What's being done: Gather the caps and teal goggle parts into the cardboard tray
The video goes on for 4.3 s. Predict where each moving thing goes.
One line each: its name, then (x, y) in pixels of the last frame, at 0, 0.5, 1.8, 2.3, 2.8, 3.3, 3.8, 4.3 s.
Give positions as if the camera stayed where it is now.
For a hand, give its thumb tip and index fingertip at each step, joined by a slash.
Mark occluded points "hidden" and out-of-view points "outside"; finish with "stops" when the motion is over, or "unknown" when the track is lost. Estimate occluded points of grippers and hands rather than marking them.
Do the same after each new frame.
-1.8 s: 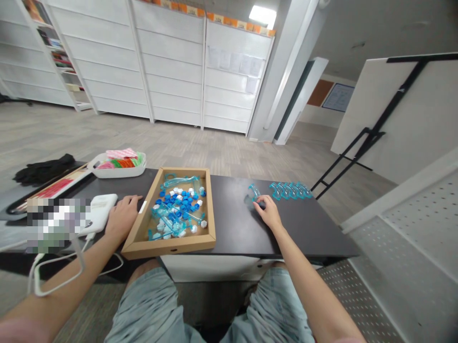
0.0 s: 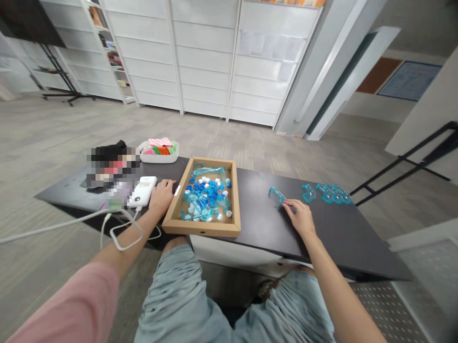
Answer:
teal goggle lens half: (325, 192) (325, 192) (325, 192) (325, 192) (297, 192) hidden hidden hidden
right hand: (282, 202)/(279, 207) (224, 182)/(220, 180) (237, 181)/(234, 177) (316, 199)/(322, 193) (300, 200)/(298, 198) (213, 203)/(209, 198) (306, 203)/(308, 195) (326, 199)/(331, 197)

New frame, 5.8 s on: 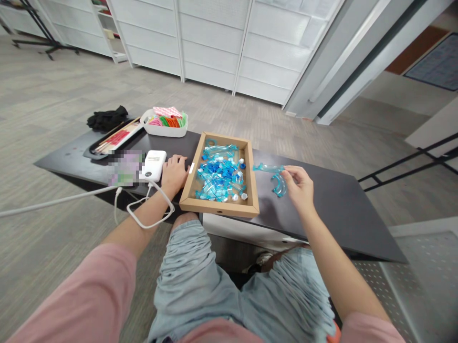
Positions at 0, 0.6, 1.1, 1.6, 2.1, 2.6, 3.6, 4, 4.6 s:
teal goggle lens half: (279, 185) (277, 182) (273, 181) (222, 189) stops
right hand: (280, 171)/(278, 173) (272, 183)/(274, 176) (267, 180)/(268, 177) (266, 181)/(265, 177) (289, 189)/(293, 186) (288, 187)/(296, 181) stops

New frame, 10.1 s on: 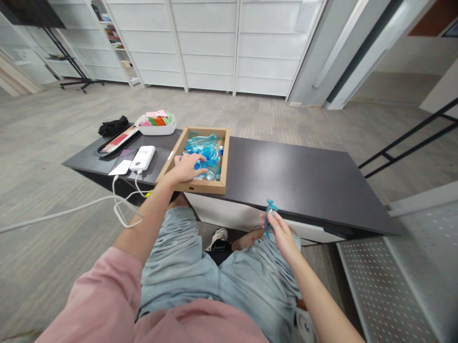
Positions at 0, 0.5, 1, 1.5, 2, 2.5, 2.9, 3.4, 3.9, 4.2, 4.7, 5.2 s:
teal goggle lens half: (270, 216) (270, 216) (272, 216) (274, 216) (282, 217) (313, 200) (319, 194) (312, 199) (303, 191) (311, 196) (313, 199) (312, 201)
teal goggle lens half: hidden (200, 159) (209, 170) (229, 178) (232, 185) (241, 204) (246, 207) (252, 209) (242, 199) (239, 200) (241, 203) (237, 203)
left hand: (208, 170)/(205, 164) (206, 163)/(202, 160) (201, 166)/(195, 165) (221, 183)/(215, 176) (228, 197)/(226, 196) (231, 204)/(228, 195) (239, 209)/(233, 203) (249, 219)/(242, 213) (242, 210)/(240, 207) (235, 205)/(240, 209) (235, 207)/(238, 216) (233, 207)/(239, 212)
right hand: (267, 212)/(262, 220) (262, 218)/(261, 217) (264, 217)/(263, 215) (269, 213)/(266, 212) (271, 210)/(273, 216) (305, 184)/(306, 176) (320, 182)/(317, 185) (304, 188)/(303, 193) (321, 189)/(300, 180) (328, 192)/(307, 182) (328, 195)/(305, 187) (313, 200)/(303, 191)

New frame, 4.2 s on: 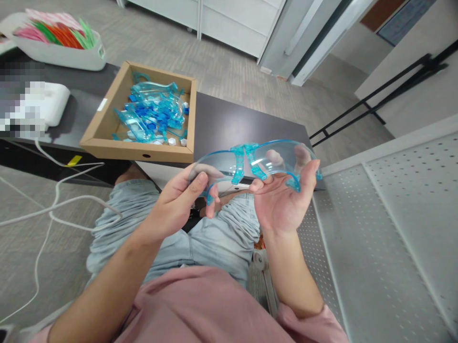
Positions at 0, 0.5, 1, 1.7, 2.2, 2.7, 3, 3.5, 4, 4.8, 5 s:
teal goggle lens half: (281, 163) (283, 167) (282, 169) (273, 172) (261, 172) (266, 171) (280, 170) (269, 171) (275, 167) (281, 155) (281, 151)
teal goggle lens half: (217, 168) (219, 171) (215, 172) (208, 172) (206, 165) (210, 170) (210, 173) (210, 172) (197, 158) (183, 152) (189, 154)
left hand: (213, 174)/(216, 178) (213, 176)/(215, 187) (211, 176)/(216, 182) (201, 177)/(205, 177) (203, 170)/(204, 177) (206, 173)/(208, 181) (208, 175)/(210, 182) (208, 173)/(210, 175) (193, 163)/(198, 172) (188, 163)/(201, 159) (196, 166)/(202, 161)
right hand: (320, 155)/(294, 146) (324, 158)/(297, 150) (308, 164)/(290, 156) (277, 170)/(285, 168) (260, 176)/(273, 166) (265, 171)/(276, 164) (281, 167)/(292, 158) (270, 172)/(279, 160) (277, 167)/(284, 158) (279, 161)/(293, 154) (275, 162)/(294, 148)

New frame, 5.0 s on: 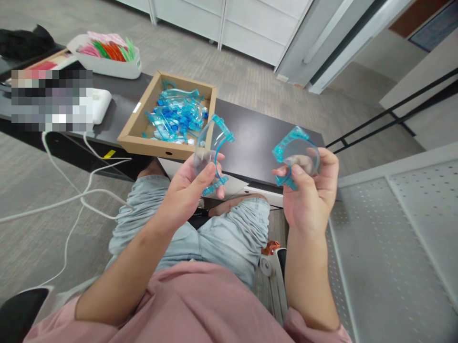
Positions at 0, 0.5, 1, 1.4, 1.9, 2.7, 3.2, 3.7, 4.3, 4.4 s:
teal goggle lens half: (296, 155) (295, 150) (277, 161) (275, 165) (275, 164) (271, 165) stops
teal goggle lens half: (211, 152) (243, 174) (257, 158) (256, 158) (254, 159) (253, 155) stops
left hand: (217, 163)/(220, 160) (235, 172)/(229, 166) (250, 152)/(251, 154) (251, 162)/(252, 152) (247, 159)/(251, 146) (249, 157)/(249, 154) (242, 153)/(244, 154) (246, 155)/(244, 156) (246, 158)/(247, 149) (246, 158)/(247, 149)
right hand: (288, 165)/(309, 153) (290, 157)/(302, 146) (276, 165)/(276, 159) (270, 168)/(274, 160) (273, 166)/(273, 160) (264, 169)/(269, 165) (263, 170)/(269, 169) (262, 172)/(267, 169) (265, 168)/(269, 168) (266, 168)/(269, 167)

